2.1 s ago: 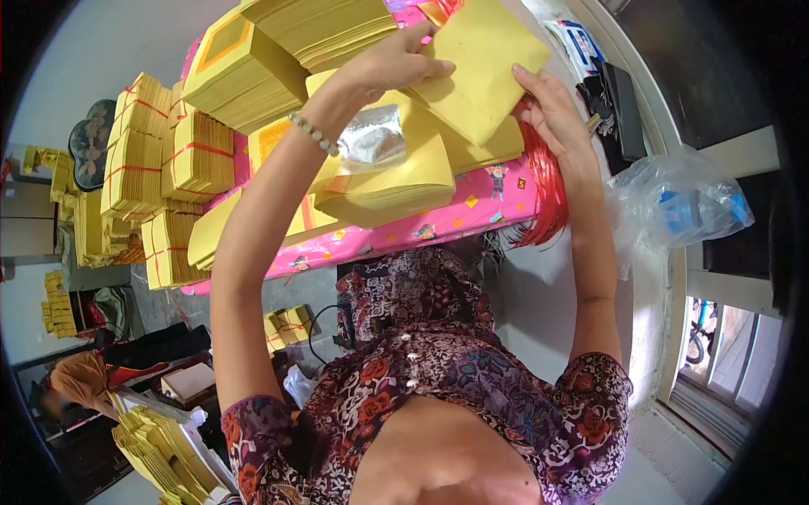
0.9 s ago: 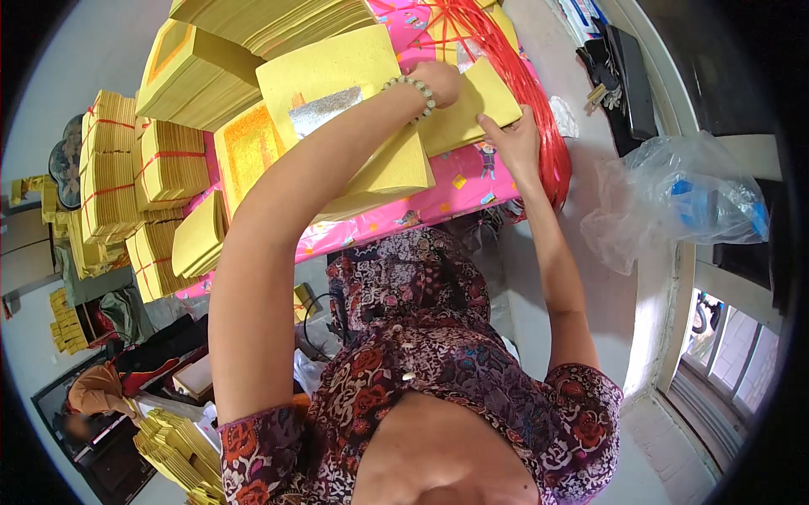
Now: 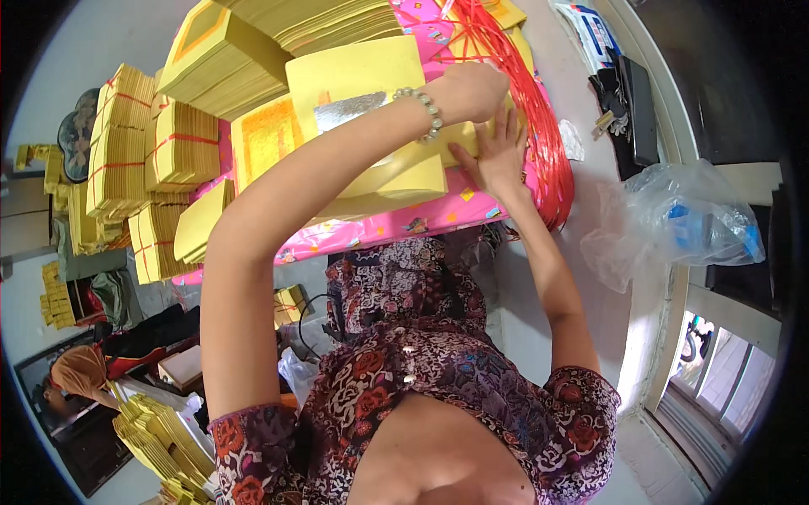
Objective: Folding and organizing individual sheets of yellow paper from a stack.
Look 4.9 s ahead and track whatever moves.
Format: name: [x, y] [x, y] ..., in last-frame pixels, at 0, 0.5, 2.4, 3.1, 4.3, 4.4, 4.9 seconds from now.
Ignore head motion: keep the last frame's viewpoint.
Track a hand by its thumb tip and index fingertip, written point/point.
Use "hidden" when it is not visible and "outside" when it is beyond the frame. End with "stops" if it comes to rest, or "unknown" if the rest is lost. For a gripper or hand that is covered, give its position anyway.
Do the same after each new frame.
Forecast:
batch of yellow joss paper sheets: [356, 114] [356, 114] [363, 130] [365, 124] [374, 47] stops
left hand: [479, 105]/[486, 84] [393, 144]/[402, 117] [324, 190]/[325, 172] [334, 168]/[326, 161] [337, 90]/[336, 79] [337, 92]/[336, 81] [339, 101]/[336, 88]
right hand: [454, 147]/[477, 107] [462, 138]/[482, 103] [407, 156]/[419, 157] [413, 154]/[409, 141] [408, 81]/[401, 49] [408, 88]/[402, 59] [415, 84]/[410, 73]

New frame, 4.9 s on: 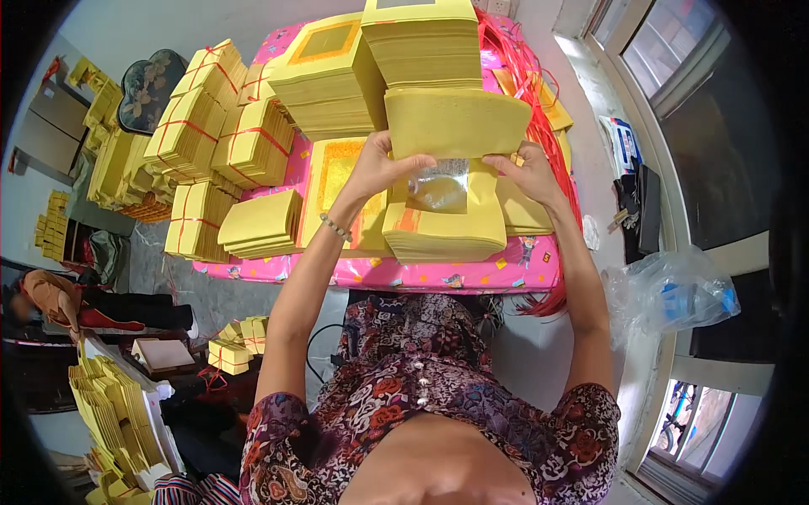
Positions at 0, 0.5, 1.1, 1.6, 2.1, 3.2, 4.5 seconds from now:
batch of yellow joss paper sheets: [456, 124] [464, 129] [462, 108] [485, 89] [486, 119] [457, 140] [458, 157]
left hand: [431, 156]/[428, 145] [434, 161]/[429, 152] [424, 140]/[427, 136] [445, 143]/[444, 133] [447, 187]/[436, 170] [439, 120]/[434, 99] [439, 142]/[431, 106]
right hand: [488, 161]/[485, 151] [480, 162]/[480, 141] [483, 144]/[484, 132] [503, 135]/[471, 115] [504, 143]/[497, 115] [475, 130]/[472, 106] [487, 115]/[482, 89]

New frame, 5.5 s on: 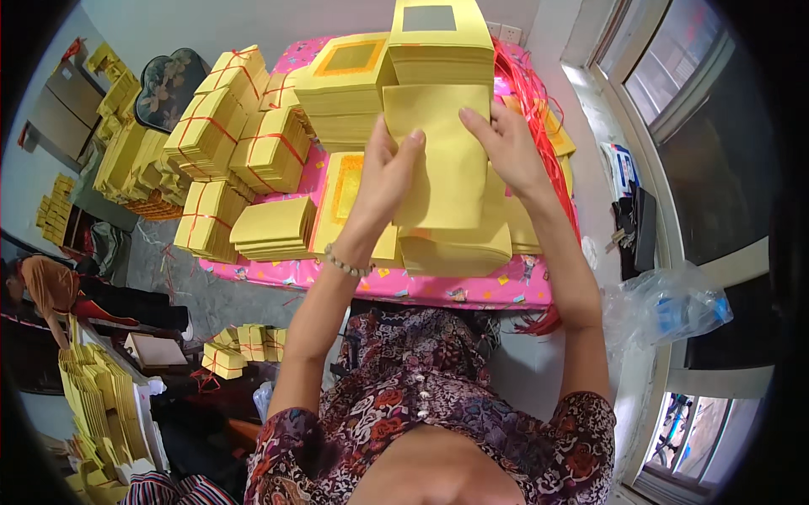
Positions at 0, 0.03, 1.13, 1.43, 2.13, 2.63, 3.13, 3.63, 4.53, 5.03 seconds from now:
batch of yellow joss paper sheets: [440, 154] [438, 152] [429, 151] [428, 148] [438, 169] [429, 169] [442, 163] [454, 146] [496, 153] [512, 166]
left hand: [422, 131]/[419, 108] [421, 128]/[418, 106] [409, 134]/[403, 116] [403, 131]/[398, 112] [422, 167]/[420, 141] [421, 169]/[415, 140] [430, 159]/[426, 131] [436, 125]/[433, 108] [465, 126]/[461, 108] [483, 139]/[482, 119]
right hand: [464, 111]/[455, 110] [460, 112]/[452, 110] [456, 176]/[454, 183] [460, 189]/[452, 185] [476, 165]/[494, 103] [474, 172]/[476, 119] [490, 144]/[487, 127] [476, 155]/[473, 155] [506, 163]/[495, 165] [525, 158]/[515, 156]

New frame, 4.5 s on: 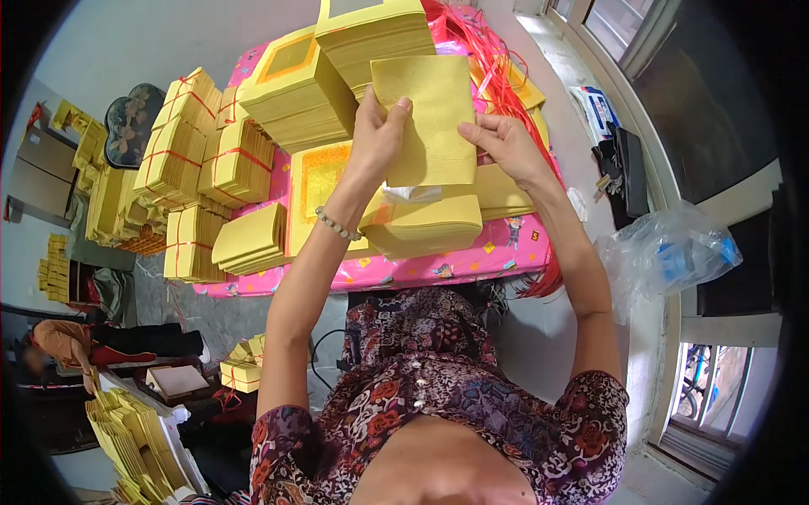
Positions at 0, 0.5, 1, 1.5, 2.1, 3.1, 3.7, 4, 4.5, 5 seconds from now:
batch of yellow joss paper sheets: [427, 120] [446, 128] [496, 130] [534, 163] [515, 178] [503, 178] [478, 185] stops
left hand: [408, 98]/[402, 80] [429, 107]/[426, 87] [478, 115]/[473, 99] [493, 161]/[483, 148] [475, 177]/[474, 164] [470, 185]/[469, 179] [516, 173]/[515, 159] [426, 186]/[424, 165] [394, 237]/[385, 204] [378, 217]/[386, 212]
right hand: [461, 126]/[452, 131] [481, 117]/[471, 117] [514, 115]/[507, 109] [544, 172]/[543, 174] [523, 186]/[528, 188] [481, 200]/[507, 167] [482, 205]/[503, 172] [502, 171]/[510, 145] [420, 231]/[421, 210] [419, 209]/[426, 207]

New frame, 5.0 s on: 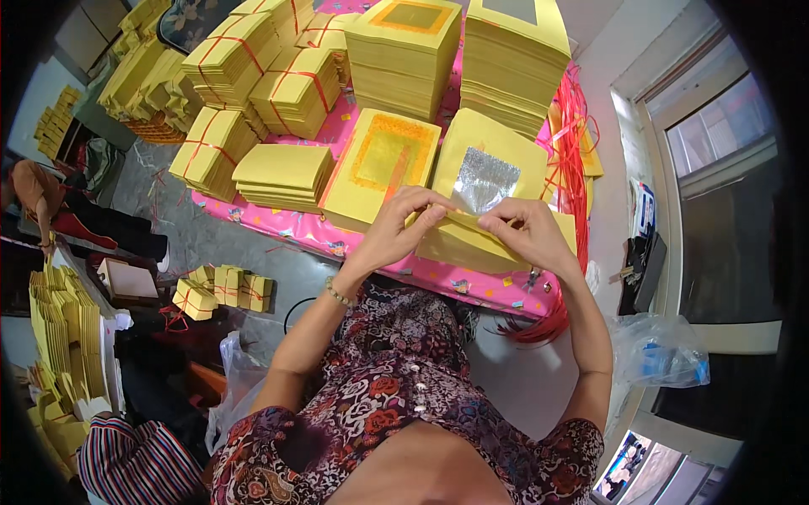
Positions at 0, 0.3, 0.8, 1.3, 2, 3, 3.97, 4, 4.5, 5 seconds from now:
batch of yellow joss paper sheets: [487, 181] [485, 180] [484, 180] [487, 173] [523, 108] [507, 121] [489, 102] [497, 108] [483, 110] [494, 133]
left hand: [444, 211]/[449, 210] [445, 205]/[441, 208] [443, 199]/[437, 208] [454, 198]/[444, 178] [488, 120]/[491, 111] [490, 149]/[482, 135] [482, 145]/[477, 138] [485, 148]/[480, 141] [474, 152]/[468, 148] [481, 160]/[474, 152]
right hand: [484, 222]/[486, 222] [485, 219]/[488, 222] [481, 217]/[486, 221] [510, 186]/[512, 187] [547, 159]/[545, 147] [554, 169]/[546, 150] [554, 172]/[547, 152] [551, 172]/[530, 152] [554, 171]/[572, 148] [548, 177]/[559, 160]

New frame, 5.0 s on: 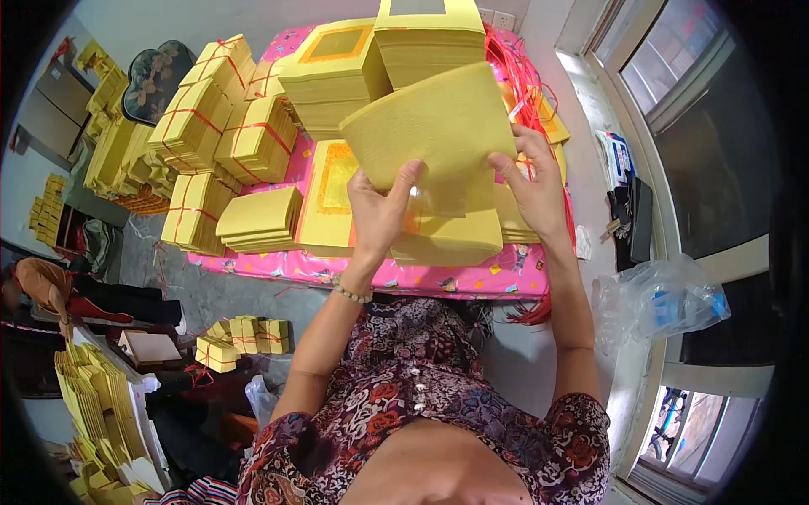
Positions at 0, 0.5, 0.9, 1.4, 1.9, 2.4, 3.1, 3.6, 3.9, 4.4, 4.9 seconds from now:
batch of yellow joss paper sheets: [432, 133] [460, 138] [477, 154] [478, 167] [482, 166] [483, 148] [458, 152] [467, 152] [466, 156] [476, 161] [483, 163]
left hand: [417, 163]/[412, 156] [455, 190]/[448, 176] [411, 145]/[393, 116] [438, 146]/[457, 144] [461, 157]/[456, 146] [466, 142]/[459, 120] [445, 148]/[440, 120] [454, 136]/[450, 114] [459, 131]/[457, 117] [464, 137]/[459, 115] [467, 145]/[465, 127]
right hand: [492, 158]/[501, 137] [487, 149]/[472, 132] [489, 165]/[492, 140] [498, 149]/[500, 132] [493, 152]/[505, 129] [487, 150]/[508, 118] [468, 173]/[480, 133] [476, 158]/[478, 132] [478, 156]/[475, 134] [484, 164]/[486, 136] [493, 175]/[502, 139]

